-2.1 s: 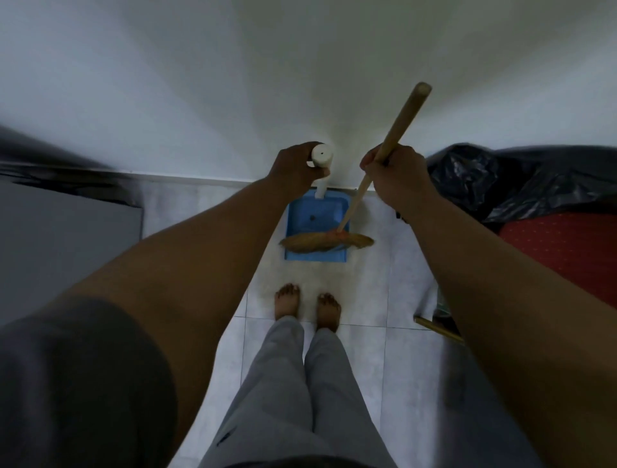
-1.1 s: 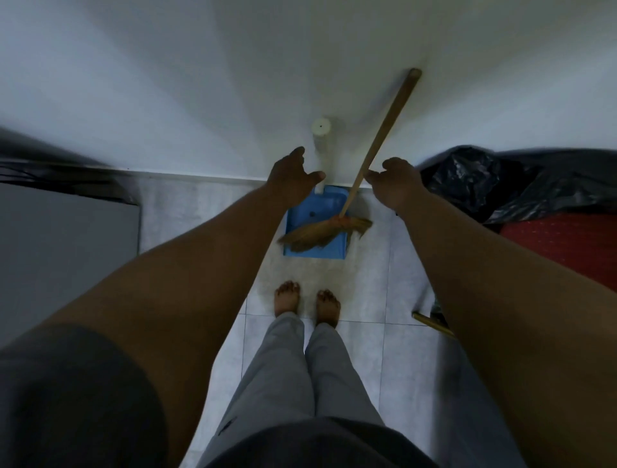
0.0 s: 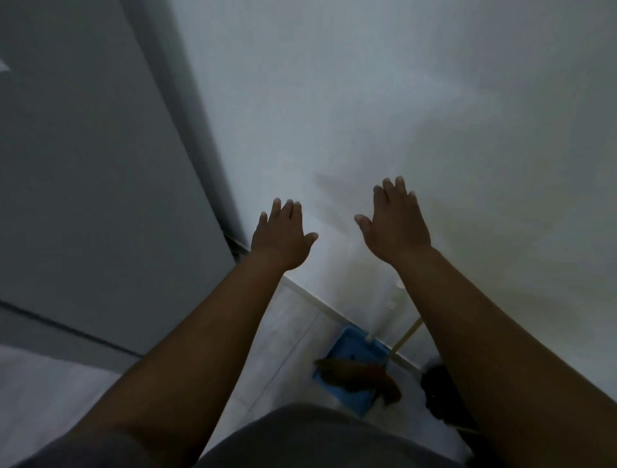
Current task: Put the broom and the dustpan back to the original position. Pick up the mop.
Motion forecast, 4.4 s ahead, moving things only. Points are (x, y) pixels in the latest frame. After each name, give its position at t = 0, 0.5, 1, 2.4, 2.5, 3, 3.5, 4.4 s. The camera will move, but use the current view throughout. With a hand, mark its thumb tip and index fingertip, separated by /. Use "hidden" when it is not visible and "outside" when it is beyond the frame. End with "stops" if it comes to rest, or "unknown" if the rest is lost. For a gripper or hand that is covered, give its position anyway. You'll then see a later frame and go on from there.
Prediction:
left hand: (313, 230)/(293, 199) (170, 334)/(119, 310) outside unknown
right hand: (361, 212)/(382, 185) (212, 295)/(220, 248) outside unknown

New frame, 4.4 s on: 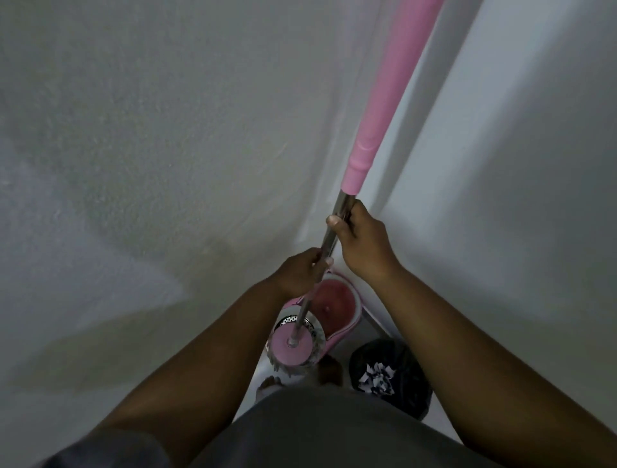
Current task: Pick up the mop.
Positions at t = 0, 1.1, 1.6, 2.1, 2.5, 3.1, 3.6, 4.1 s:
pink spin mop: (325, 253) (362, 319) outside outside outside outside outside outside
left hand: (331, 257)/(328, 256) (347, 363)/(344, 352) outside outside outside outside outside unknown
right hand: (332, 216)/(336, 219) (404, 279)/(401, 283) outside unknown

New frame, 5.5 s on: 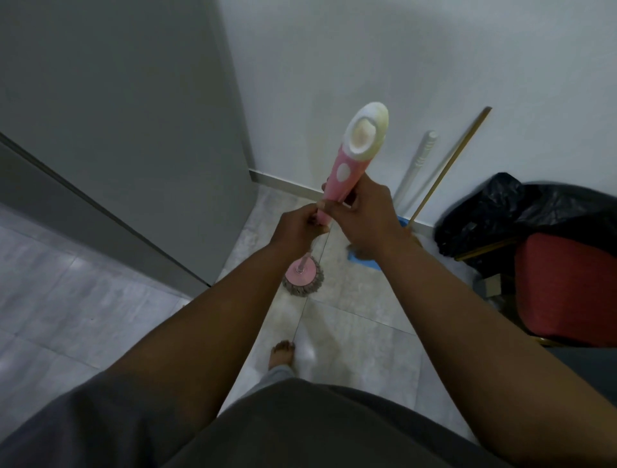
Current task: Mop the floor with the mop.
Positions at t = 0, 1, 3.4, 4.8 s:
pink spin mop: (321, 222) (308, 224) (359, 359) (339, 307)
left hand: (325, 228)/(325, 217) (313, 227)/(315, 215) (372, 386)/(369, 373) (342, 332)/(347, 313)
right hand: (319, 202)/(331, 178) (299, 192)/(309, 169) (402, 422)/(391, 409) (360, 355)/(353, 363)

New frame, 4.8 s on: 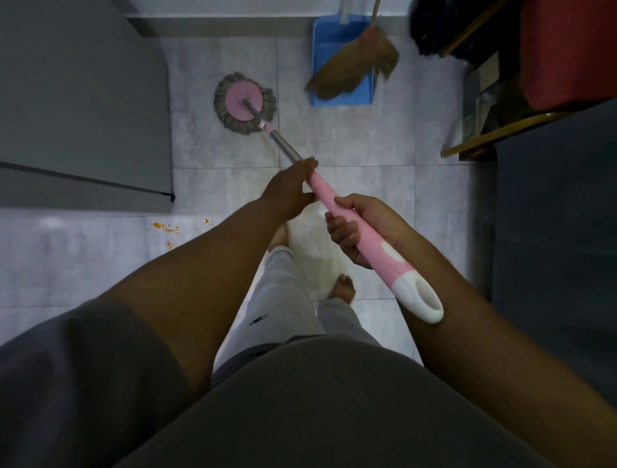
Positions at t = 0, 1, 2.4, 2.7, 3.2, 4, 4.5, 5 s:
pink spin mop: (294, 156) (302, 171) (301, 189) (297, 195) (200, 90) (259, 241) (233, 218) (210, 192)
left hand: (313, 188)/(313, 163) (305, 169)/(323, 184) (323, 189)/(330, 194) (318, 197)/(324, 199) (226, 99)/(234, 105) (279, 237)/(285, 242) (255, 222)/(260, 223) (232, 194)/(236, 200)
right hand: (333, 206)/(328, 218) (340, 226)/(336, 242) (351, 226)/(341, 249) (354, 240)/(344, 265) (237, 105)/(228, 136) (301, 291)/(296, 306) (268, 267)/(266, 281) (244, 233)/(242, 250)

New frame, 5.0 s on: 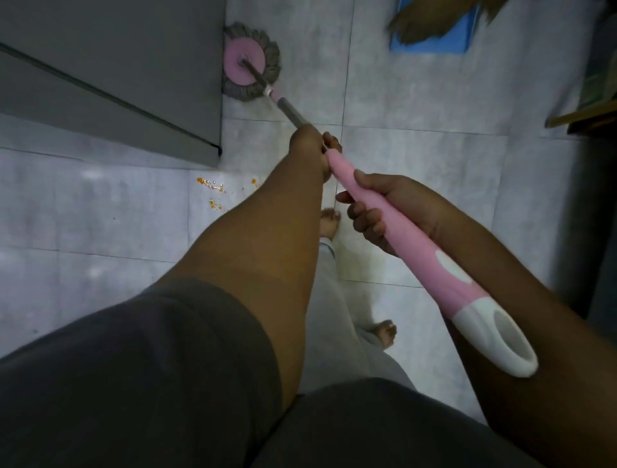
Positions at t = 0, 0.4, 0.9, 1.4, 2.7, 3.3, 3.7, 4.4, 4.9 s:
pink spin mop: (299, 120) (408, 261) (391, 168) (351, 61) (414, 96) (435, 139) (451, 222) (409, 60) (430, 178)
left hand: (316, 132)/(324, 139) (418, 245)/(424, 261) (384, 160)/(404, 175) (355, 61)/(369, 77) (414, 101)/(428, 120) (431, 136)/(443, 159) (446, 218)/(462, 241) (411, 69)/(420, 90) (425, 174)/(436, 196)
right hand: (349, 179)/(340, 203) (479, 356)/(461, 375) (447, 249)/(432, 259) (393, 113)/(377, 128) (460, 167)/(438, 179) (478, 213)/(456, 226) (504, 317)/(478, 330) (440, 124)/(417, 138) (469, 256)/(445, 272)

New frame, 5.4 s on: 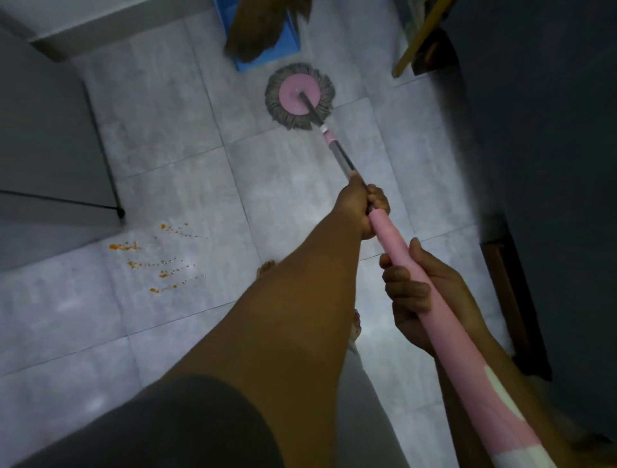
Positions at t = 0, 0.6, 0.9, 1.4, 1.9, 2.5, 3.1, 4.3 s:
pink spin mop: (347, 166) (328, 148) (275, 166) (151, 242) (74, 190) (144, 285) (140, 303) (219, 430)
left hand: (363, 171)/(371, 192) (350, 161)/(353, 180) (306, 170)/(314, 190) (186, 238)/(198, 251) (113, 185)/(120, 196) (178, 263)/(190, 280) (179, 282)/(190, 300) (256, 392)/(274, 417)
right hand: (410, 241)/(383, 260) (355, 227)/(328, 242) (314, 238)/(289, 262) (198, 299)/(192, 333) (117, 219)/(111, 248) (194, 331)/(191, 363) (190, 361)/(184, 391) outside

